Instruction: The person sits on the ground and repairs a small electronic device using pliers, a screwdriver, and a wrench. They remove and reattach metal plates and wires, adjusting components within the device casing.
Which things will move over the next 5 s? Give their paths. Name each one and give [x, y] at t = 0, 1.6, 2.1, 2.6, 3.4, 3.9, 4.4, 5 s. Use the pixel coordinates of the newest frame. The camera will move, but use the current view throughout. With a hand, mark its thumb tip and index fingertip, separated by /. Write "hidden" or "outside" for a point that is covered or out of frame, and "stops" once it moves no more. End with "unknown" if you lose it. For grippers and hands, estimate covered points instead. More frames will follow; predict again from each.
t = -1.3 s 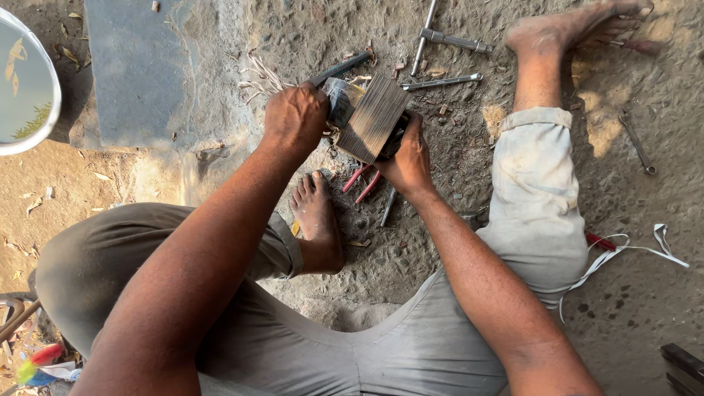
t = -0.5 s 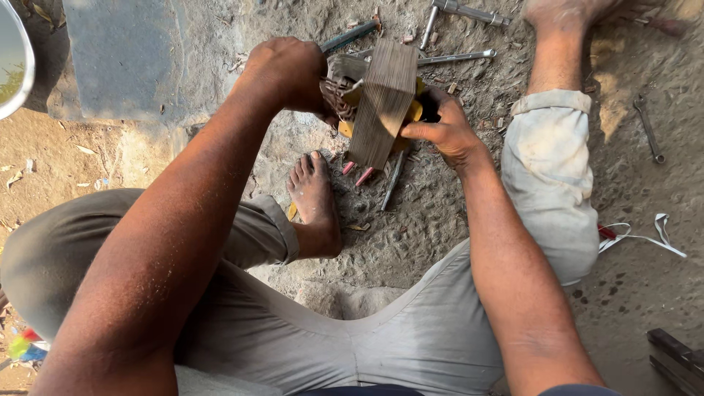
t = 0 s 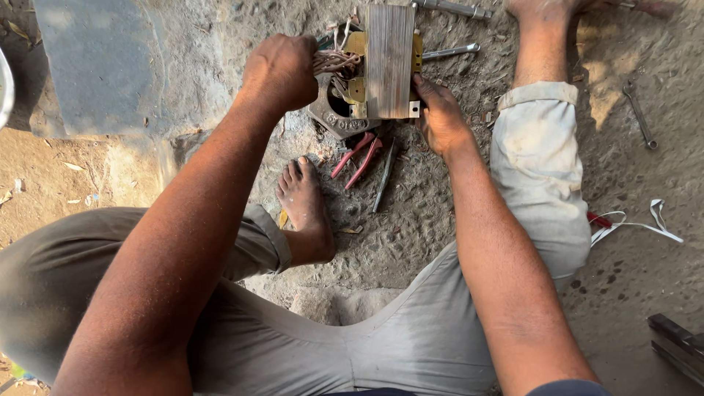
laminated transformer with wire bundle: [388, 63] [373, 63] hidden hidden [374, 57] [374, 54] [401, 86] [401, 86]
sliding T-handle socket wrench: [418, 3] [418, 3] [418, 3] [418, 3] outside outside hidden hidden
long chrome socket: [466, 10] [466, 10] [466, 10] [466, 10] [481, 14] [498, 40] [540, 104] [506, 253]
left hand: [296, 76]/[306, 67] [292, 49]/[298, 24] unknown
right hand: [420, 82]/[404, 86] [407, 77]/[389, 95] [387, 139]/[391, 140] [368, 151]/[383, 155] [425, 26]/[448, 18] [431, 47]/[440, 42] [555, 99]/[529, 107] [553, 254]/[525, 279]

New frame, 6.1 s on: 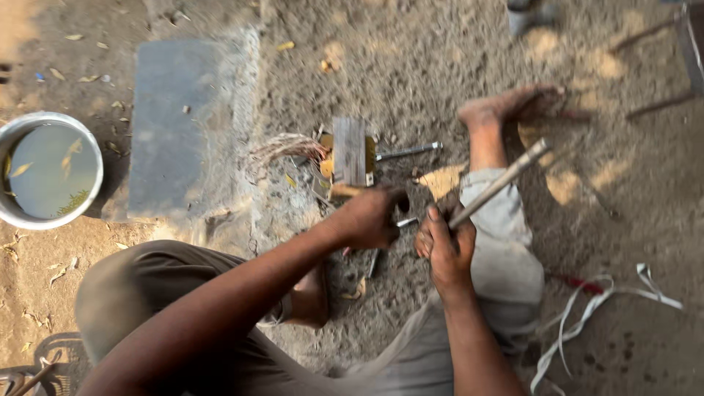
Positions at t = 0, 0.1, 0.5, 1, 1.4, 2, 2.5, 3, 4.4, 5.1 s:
laminated transformer with wire bundle: [349, 152] [349, 152] [349, 152] [349, 152] [349, 152] [349, 152] [349, 152] [349, 152] [379, 144] [373, 144]
sliding T-handle socket wrench: [484, 196] [491, 198] [504, 199] [464, 193] [451, 196] [445, 205] [421, 208] [424, 202] [401, 208] [392, 201]
long chrome socket: [407, 222] [403, 222] [453, 203] stops
short chrome socket: hidden hidden [405, 215] [404, 224] hidden hidden hidden hidden [379, 182] [374, 183]
left hand: [394, 233]/[400, 213] [398, 222]/[420, 200] [401, 227]/[409, 209] [402, 227]/[403, 221] [409, 222]/[404, 223] [407, 219]/[396, 221] [405, 222]/[395, 222] [406, 220]/[406, 210] [349, 194]/[358, 148] [347, 193]/[358, 148]
right hand: [431, 210]/[435, 221] [432, 211]/[435, 220] [453, 208]/[427, 219] [449, 205]/[423, 223] [439, 211]/[419, 227] [442, 211]/[417, 227] [431, 201]/[406, 220] [422, 194]/[408, 207] [390, 173]/[384, 187] [384, 177]/[389, 187]

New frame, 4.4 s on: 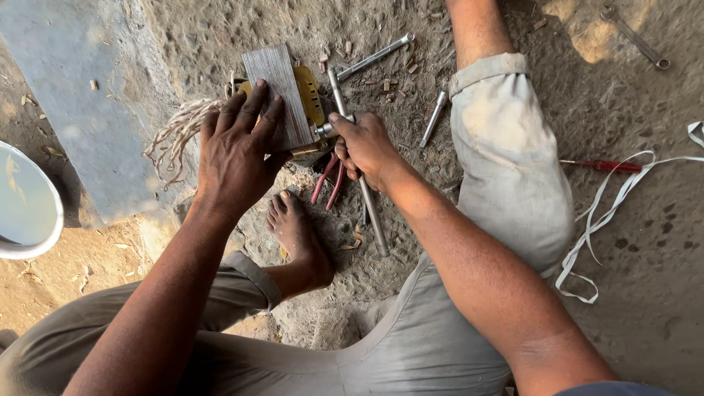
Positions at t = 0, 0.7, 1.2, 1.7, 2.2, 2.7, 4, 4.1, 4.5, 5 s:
sliding T-handle socket wrench: [356, 160] [346, 149] [354, 159] [349, 141] [353, 146] [367, 176] [347, 142] [357, 139] [370, 180] [345, 160]
left hand: [289, 159]/[277, 97] [287, 158]/[277, 97] [267, 151]/[278, 108] [262, 148]/[281, 109] [276, 162]/[281, 110] [281, 160]/[283, 105] [282, 147]/[272, 116] [282, 147]/[272, 113] stops
right hand: [333, 115]/[333, 133] [329, 121]/[342, 129] [339, 153]/[341, 139] [343, 135]/[350, 121] [344, 145]/[343, 135] [342, 118]/[341, 134] [341, 120]/[342, 120] [351, 112]/[348, 120] [337, 116]/[339, 131] [336, 140]/[333, 129]

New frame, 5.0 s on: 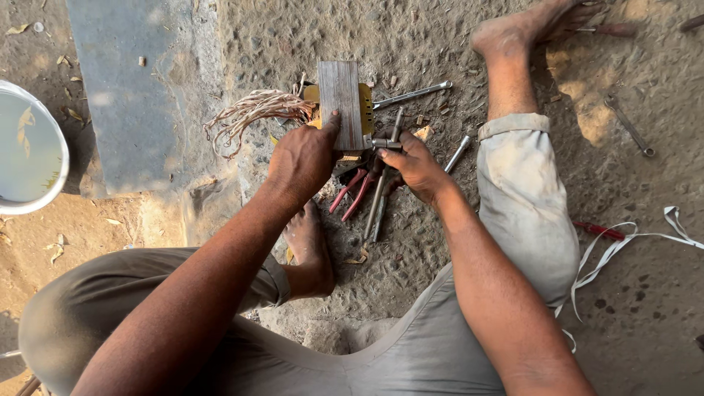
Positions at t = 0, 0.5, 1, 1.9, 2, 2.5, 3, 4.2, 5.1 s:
sliding T-handle socket wrench: [384, 173] [393, 155] [397, 231] stops
short chrome socket: [377, 143] [379, 144] [394, 168] stops
chrome ring spanner: [412, 95] [412, 95] [415, 93] [401, 203] [390, 197] [378, 200] [383, 202] [382, 193] [364, 177]
left hand: [335, 148]/[333, 115] [340, 151]/[338, 115] [339, 150]/[337, 110] [341, 150]/[339, 108] [340, 151]/[338, 109] [331, 145]/[332, 106] [334, 148]/[333, 108] [313, 146]/[328, 107] [314, 145]/[327, 109]
right hand: [380, 152]/[378, 143] [378, 154]/[378, 140] [403, 120]/[400, 104] [392, 154]/[389, 144] [383, 154]/[376, 147] [368, 160]/[369, 161] [374, 162]/[378, 150] [379, 145]/[377, 145] [368, 144]/[367, 144]

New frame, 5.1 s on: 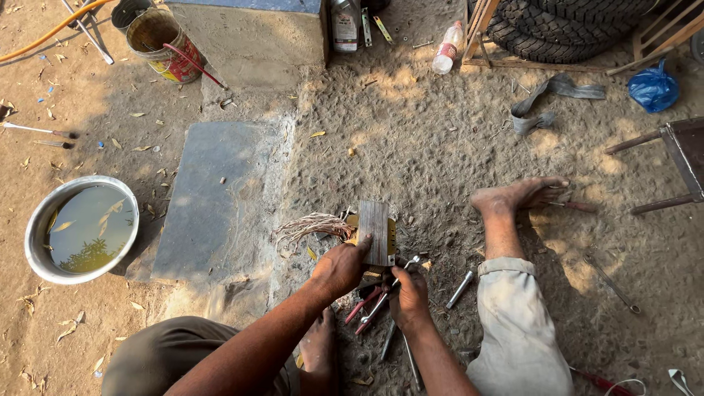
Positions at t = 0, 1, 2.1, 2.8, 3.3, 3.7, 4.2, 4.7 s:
laminated transformer with wire bundle: [373, 233] [382, 224] [383, 222] [380, 227] [387, 226] stops
chrome ring spanner: [387, 294] [399, 295] [430, 277] stops
red-handled pliers: [367, 304] [367, 304] [374, 301] [409, 303] [409, 305] [426, 301] [382, 300] [409, 288]
left hand: [353, 260]/[368, 235] [370, 254]/[376, 228] [370, 259]/[378, 225] [358, 260]/[371, 232] [357, 255]/[377, 227] [362, 255]/[381, 228] [356, 254]/[380, 230] [354, 247]/[358, 244]
right hand: [393, 267]/[392, 268] [392, 270]/[395, 266] [369, 307]/[383, 311] [398, 309]/[398, 307] [396, 298]/[409, 285] [404, 293]/[411, 293] [386, 304]/[397, 290] [394, 298]/[399, 291]

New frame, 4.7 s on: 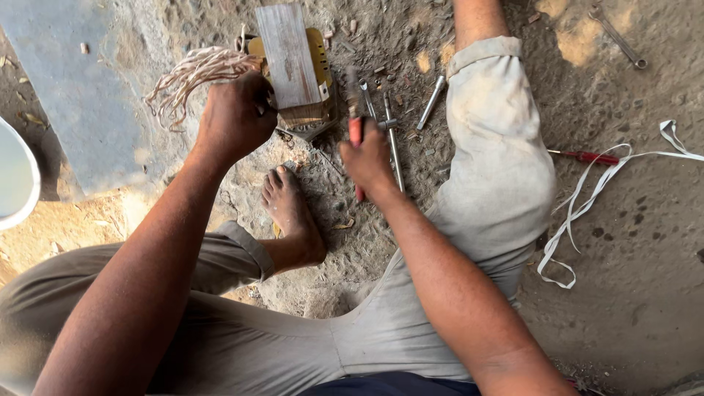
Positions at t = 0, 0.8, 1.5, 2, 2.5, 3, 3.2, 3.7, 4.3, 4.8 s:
red-handled pliers: [355, 130] [367, 132] [360, 131] [360, 132] [361, 134] [363, 135] [356, 139] [359, 140] [355, 142] [360, 149]
long thin metal bolt: hidden hidden hidden hidden hidden [271, 109] [270, 109] [269, 109] [268, 109] [222, 89]
left hand: [264, 105]/[268, 99] [272, 99]/[279, 114] [277, 103]/[290, 116] [272, 100]/[286, 114] [274, 98]/[288, 112] [250, 93]/[263, 114] [273, 95]/[281, 113] [261, 92]/[266, 111] [257, 94]/[264, 116] [209, 90]/[220, 108]
right hand: [342, 149]/[346, 138] [350, 144]/[357, 140] [349, 147]/[360, 138] [348, 148]/[360, 141] [347, 149]/[360, 142] [348, 147]/[361, 142] [344, 151]/[359, 146] [347, 150]/[361, 146] [345, 152]/[358, 148] [350, 160]/[363, 154]

